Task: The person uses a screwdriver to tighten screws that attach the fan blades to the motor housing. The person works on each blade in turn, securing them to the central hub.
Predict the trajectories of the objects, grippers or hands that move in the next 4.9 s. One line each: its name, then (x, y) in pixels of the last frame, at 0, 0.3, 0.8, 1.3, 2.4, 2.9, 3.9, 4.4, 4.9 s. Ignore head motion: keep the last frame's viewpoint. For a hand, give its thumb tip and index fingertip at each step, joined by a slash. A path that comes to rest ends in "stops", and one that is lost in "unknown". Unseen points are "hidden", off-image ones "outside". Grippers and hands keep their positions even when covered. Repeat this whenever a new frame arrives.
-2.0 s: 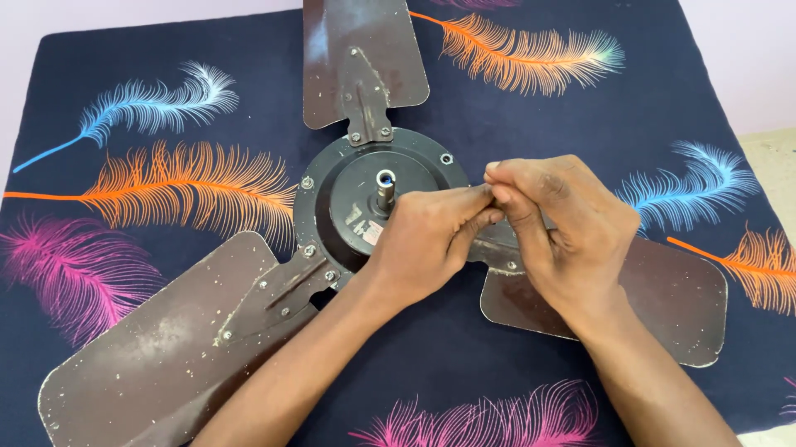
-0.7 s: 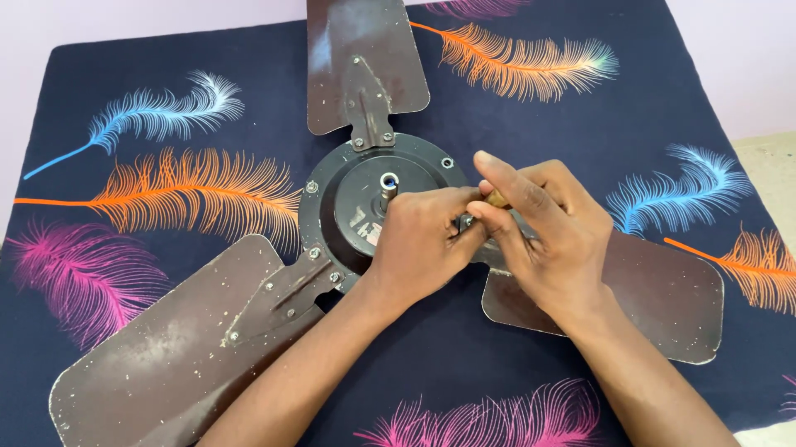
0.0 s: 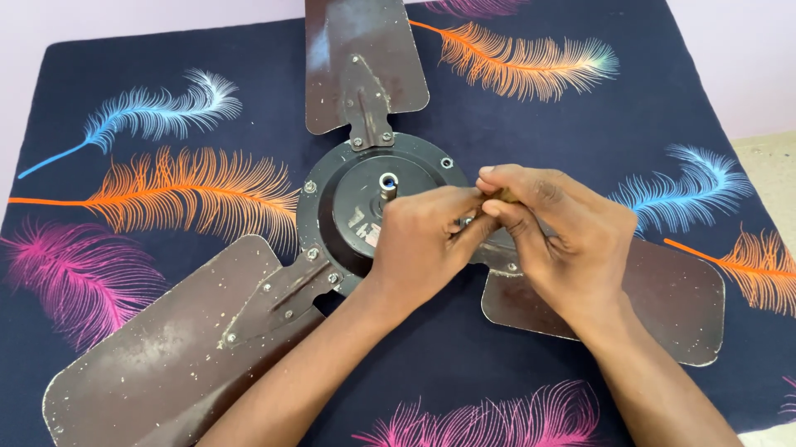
screwdriver with yellowish-brown handle: (501, 196) (503, 198) (513, 194) (519, 190) (512, 193) (509, 193) (522, 202) (511, 215) (511, 225)
left hand: (498, 214)/(490, 197) (496, 216)/(497, 202) (499, 217)/(497, 209) (502, 212)/(502, 186) (498, 213)/(504, 192) (502, 214)/(501, 200) (508, 232)/(499, 207) (495, 248)/(496, 223) (491, 246)/(483, 225)
right hand: (496, 194)/(495, 170) (504, 204)/(497, 180) (496, 195)/(497, 162) (507, 192)/(519, 141) (503, 188)/(513, 149) (508, 181)/(512, 160) (503, 191)/(523, 159) (496, 212)/(512, 177) (490, 223)/(509, 187)

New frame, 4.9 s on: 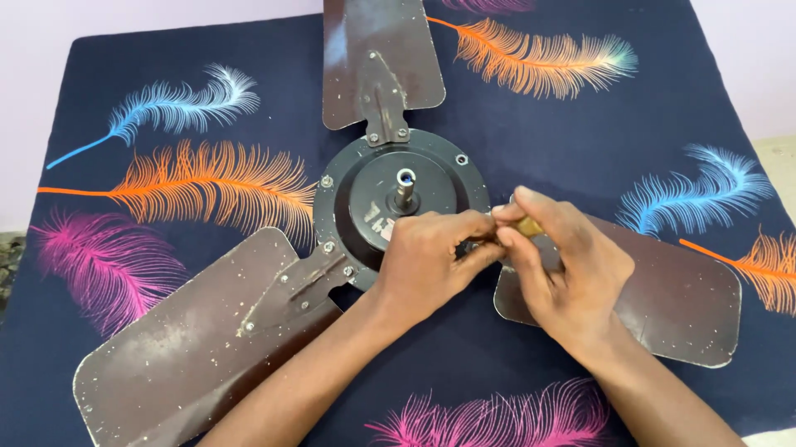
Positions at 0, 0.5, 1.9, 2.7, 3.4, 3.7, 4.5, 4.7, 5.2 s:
screwdriver with yellowish-brown handle: (525, 227) (507, 241) (518, 231) (499, 233) (510, 233) (509, 237) (503, 239) (507, 245) (453, 287)
left hand: (504, 248)/(496, 227) (499, 257)/(507, 233) (497, 251)/(497, 232) (506, 251)/(507, 224) (502, 250)/(499, 229) (501, 258)/(502, 235) (489, 253)/(495, 217) (462, 240)/(470, 215) (409, 297)/(415, 282)
right hand: (503, 225)/(524, 190) (484, 240)/(509, 209) (498, 221)/(516, 197) (505, 219)/(510, 202) (496, 219)/(511, 207) (510, 227)/(515, 211) (490, 238)/(507, 204) (491, 237)/(508, 210) (448, 289)/(464, 260)

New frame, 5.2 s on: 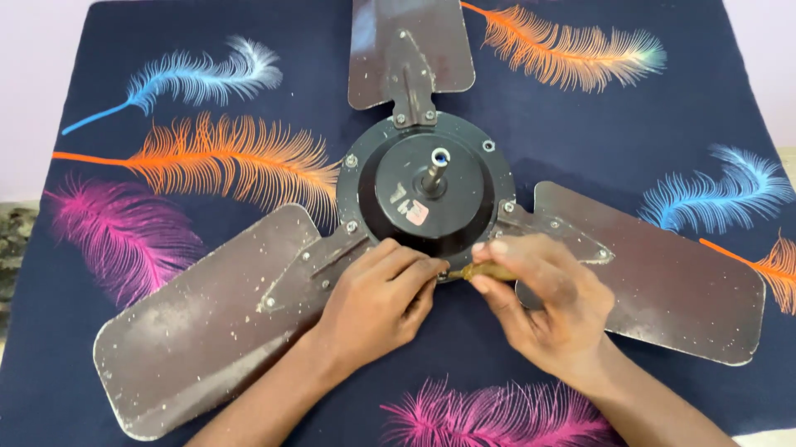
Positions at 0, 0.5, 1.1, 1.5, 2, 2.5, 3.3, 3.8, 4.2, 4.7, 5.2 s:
screwdriver with yellowish-brown handle: (483, 271) (472, 277) (440, 272) (438, 267) (459, 266) (445, 272) (441, 278) (442, 277) (444, 275) (445, 274) (460, 270)
right hand: (477, 273)/(501, 243) (467, 285)/(491, 260) (435, 272)/(446, 254) (431, 272)/(446, 245) (437, 277)/(459, 238) (438, 277)/(447, 249) (438, 277)/(436, 256) (437, 269)/(447, 256) (443, 275)/(439, 255) (443, 272)/(447, 254) (446, 273)/(453, 237)

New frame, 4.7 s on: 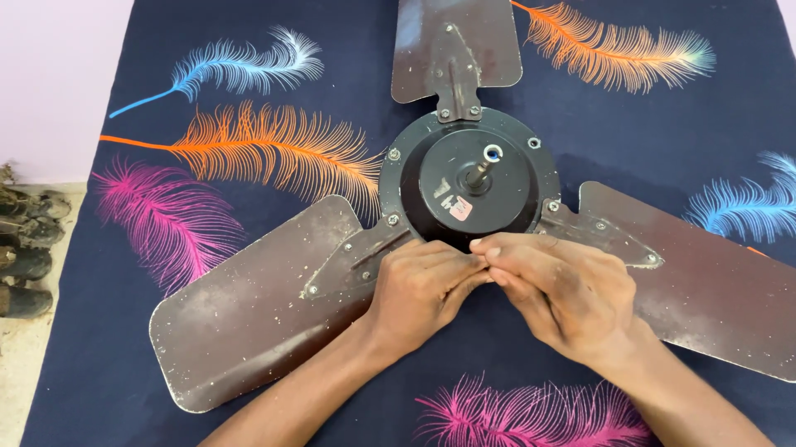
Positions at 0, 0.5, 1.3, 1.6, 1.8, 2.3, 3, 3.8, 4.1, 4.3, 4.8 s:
screwdriver with yellowish-brown handle: (490, 267) (505, 264) (507, 266) (496, 267) (493, 267) (492, 267) (487, 269) (493, 273) stops
left hand: (489, 274)/(482, 263) (488, 274)/(485, 256) (485, 277)/(487, 259) (488, 278)/(485, 260) (470, 266)/(483, 246) (469, 270)/(486, 249) (466, 270)/(484, 249) (482, 279)/(488, 262) (477, 282)/(482, 271) (479, 278)/(490, 261) (481, 280)/(486, 270)
right hand: (492, 265)/(501, 245) (492, 266)/(506, 229) (494, 269)/(510, 226) (505, 271)/(495, 241) (505, 269)/(496, 241) (492, 272)/(496, 244) (491, 283)/(489, 246) (488, 285)/(497, 244) (504, 290)/(492, 260) (494, 279)/(501, 239) (505, 288)/(492, 256)

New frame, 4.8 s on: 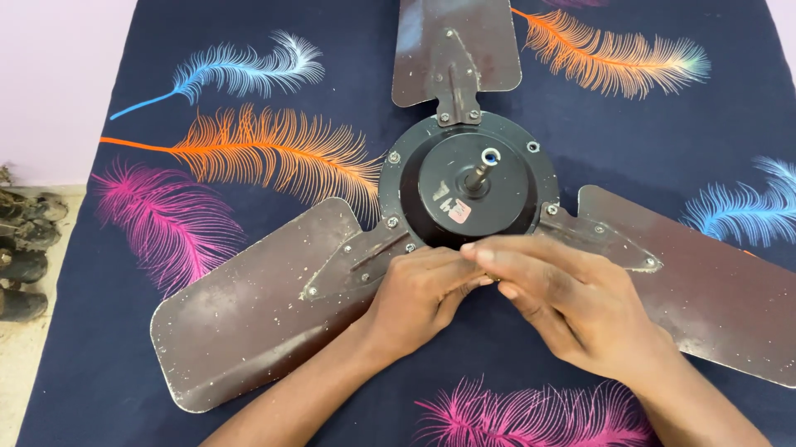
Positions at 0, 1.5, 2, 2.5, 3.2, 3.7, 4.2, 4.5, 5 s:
screwdriver with yellowish-brown handle: (493, 276) (497, 277) (493, 278) (496, 276) (497, 284) (499, 280) (494, 284) (503, 282) (511, 278)
right hand: (504, 289)/(491, 258) (497, 289)/(511, 257) (512, 296)/(499, 265) (494, 293)/(511, 255) (497, 301)/(492, 263) (496, 291)/(510, 251) (494, 297)/(495, 252) (515, 296)/(498, 251) (490, 290)/(509, 242)

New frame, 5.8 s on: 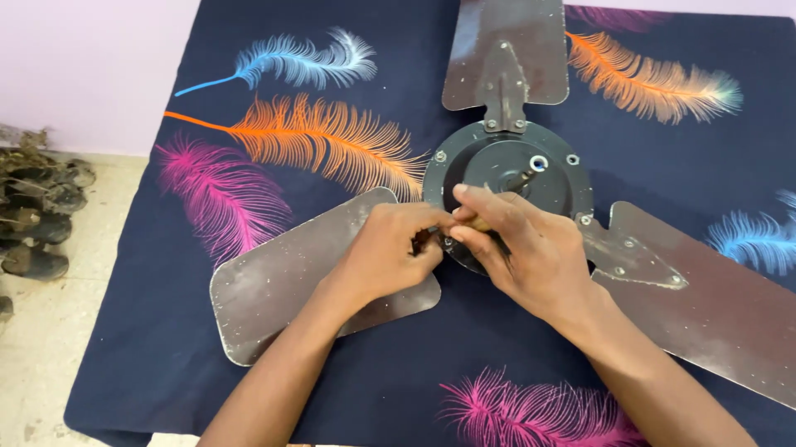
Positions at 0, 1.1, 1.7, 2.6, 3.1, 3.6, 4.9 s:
left hand: (434, 243)/(453, 226) (450, 243)/(457, 232) (445, 243)/(455, 234) (451, 242)/(461, 231) stops
right hand: (455, 233)/(464, 186) (456, 233)/(460, 202) (453, 237)/(459, 204) (467, 232)/(457, 201) (456, 230)/(462, 192) (459, 229)/(470, 188) (455, 227)/(465, 194)

